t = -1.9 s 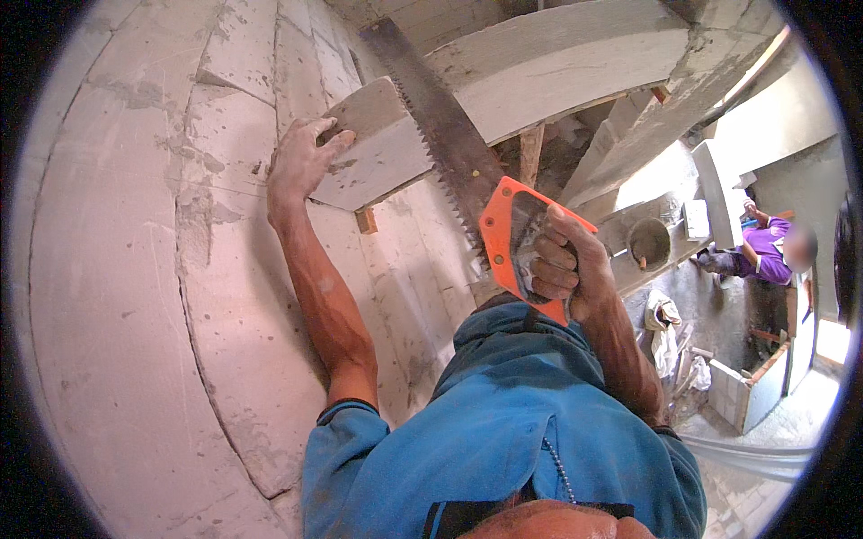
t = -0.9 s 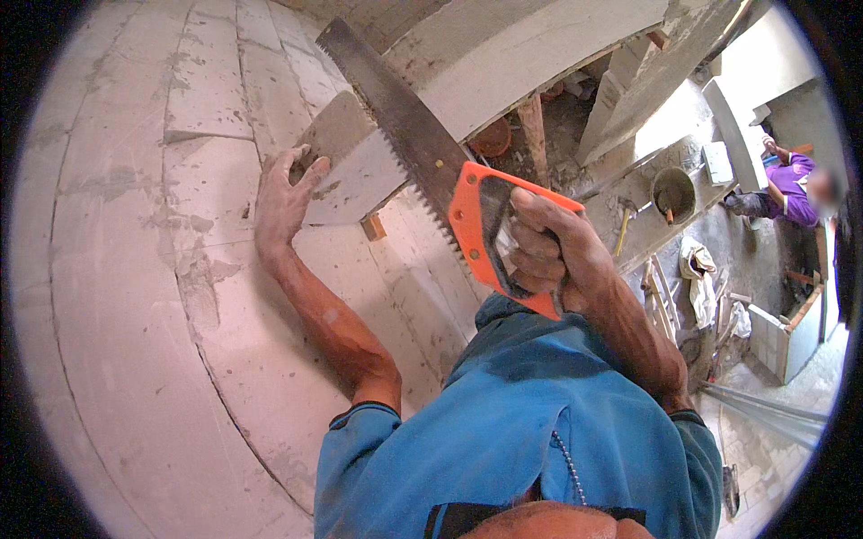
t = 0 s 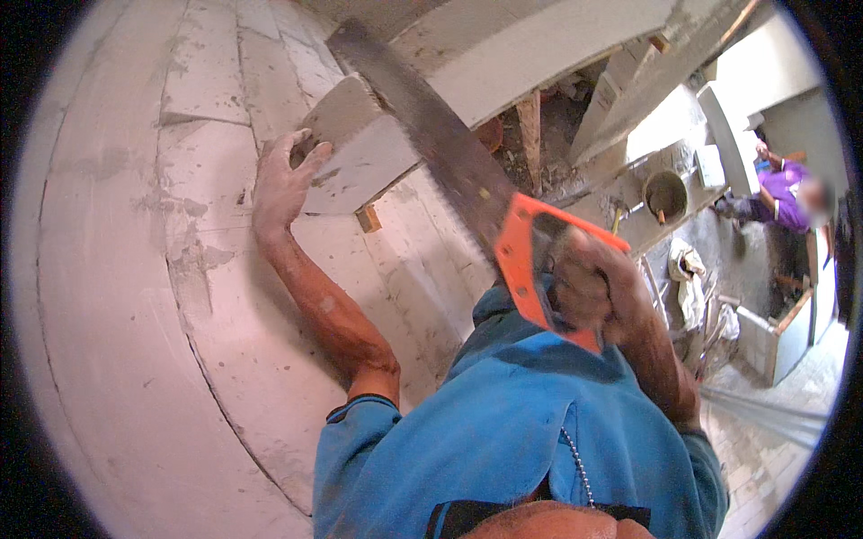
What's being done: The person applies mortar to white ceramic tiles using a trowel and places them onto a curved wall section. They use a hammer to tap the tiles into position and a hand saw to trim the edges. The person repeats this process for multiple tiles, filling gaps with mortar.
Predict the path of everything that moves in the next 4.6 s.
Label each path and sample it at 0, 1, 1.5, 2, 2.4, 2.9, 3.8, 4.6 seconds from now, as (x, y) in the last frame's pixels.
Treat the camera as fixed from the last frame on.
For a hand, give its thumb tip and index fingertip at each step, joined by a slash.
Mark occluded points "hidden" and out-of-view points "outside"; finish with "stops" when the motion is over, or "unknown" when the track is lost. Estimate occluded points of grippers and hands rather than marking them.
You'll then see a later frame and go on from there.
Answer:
hand saw with orange handle: (475, 189) (444, 161) (475, 193) (453, 173) (451, 168) (446, 182) (510, 176) (536, 121)
left hand: (327, 146)/(304, 137) (326, 150)/(302, 137) (326, 147)/(302, 134) (327, 144)/(302, 133) (329, 145)/(303, 134) (332, 143)/(305, 134) (432, 141)/(421, 123) (311, 222)/(313, 216)
right hand: (568, 218)/(593, 268) (542, 185)/(565, 226) (572, 230)/(593, 279) (551, 208)/(573, 257) (551, 201)/(568, 244) (513, 243)/(518, 260) (645, 333)/(653, 315) (645, 248)/(634, 229)

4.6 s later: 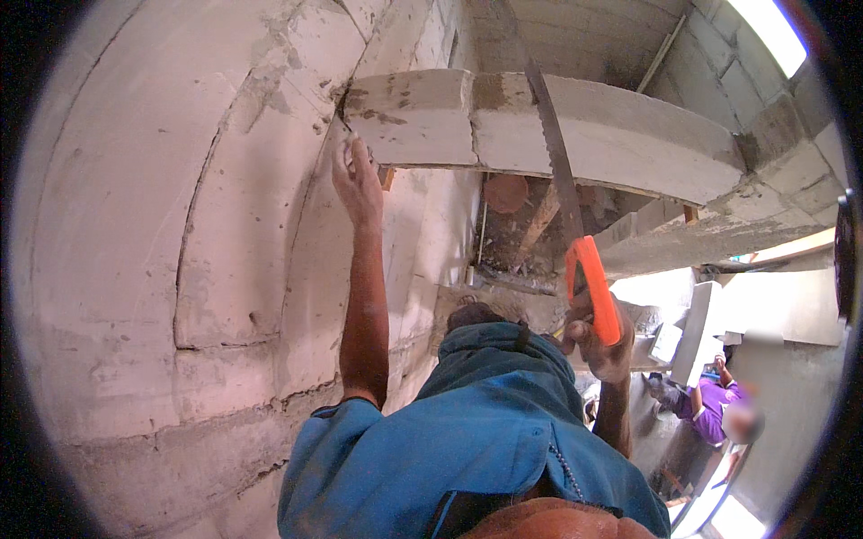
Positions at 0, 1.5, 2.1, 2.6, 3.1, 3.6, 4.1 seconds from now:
hand saw with orange handle: (565, 189) (500, 217) (489, 207) (489, 198) (484, 173) (474, 177) (470, 175)
left hand: (365, 137)/(366, 135) (435, 66)/(427, 72) stops
right hand: (580, 319)/(579, 307) (559, 311)/(540, 330) (535, 290)/(522, 322) (531, 291)/(517, 320) (535, 252)/(525, 280) (524, 255)/(514, 283) (503, 244)/(494, 269)

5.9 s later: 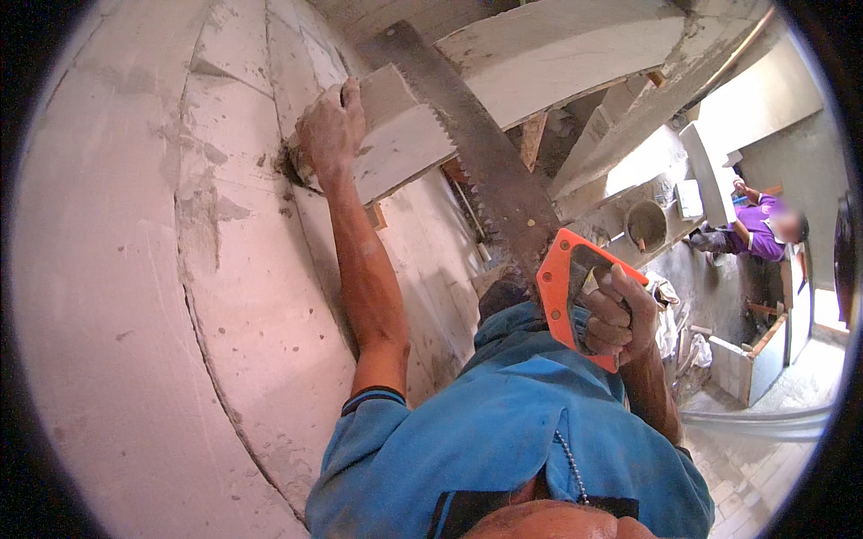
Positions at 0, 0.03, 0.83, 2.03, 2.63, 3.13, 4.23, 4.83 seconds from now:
hand saw with orange handle: (512, 199) (511, 198) (504, 199) (473, 158) (469, 175) (478, 185) (506, 220) (503, 213)
right hand: (618, 258)/(621, 295) (615, 254)/(619, 293) (607, 258)/(594, 269) (576, 208)/(583, 238) (566, 229)/(578, 260) (576, 239)/(579, 264) (602, 285)/(607, 311) (597, 267)/(602, 296)

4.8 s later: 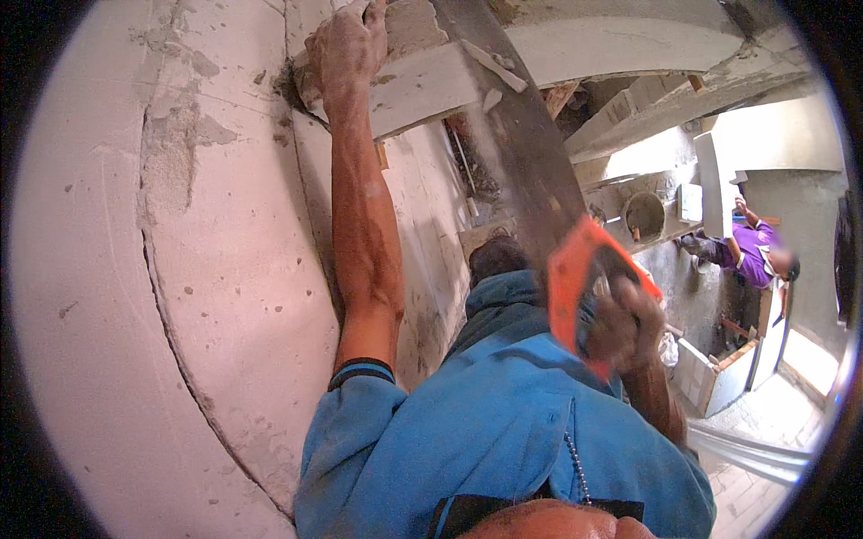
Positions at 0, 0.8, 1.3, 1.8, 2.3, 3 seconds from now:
hand saw with orange handle: (537, 178) (525, 167) (523, 156) (497, 133) (629, 184) (648, 161)
left hand: (386, 4)/(352, 27) (383, 4)/(356, 22) (376, 9)/(361, 21) (389, 10)/(363, 10) (417, 13)/(390, 1) (395, 73)/(379, 58)
right hand: (626, 259)/(625, 290) (618, 241)/(625, 274) (616, 239)/(621, 264) (558, 204)/(567, 242) (656, 332)/(647, 310) (664, 309)/(660, 305)

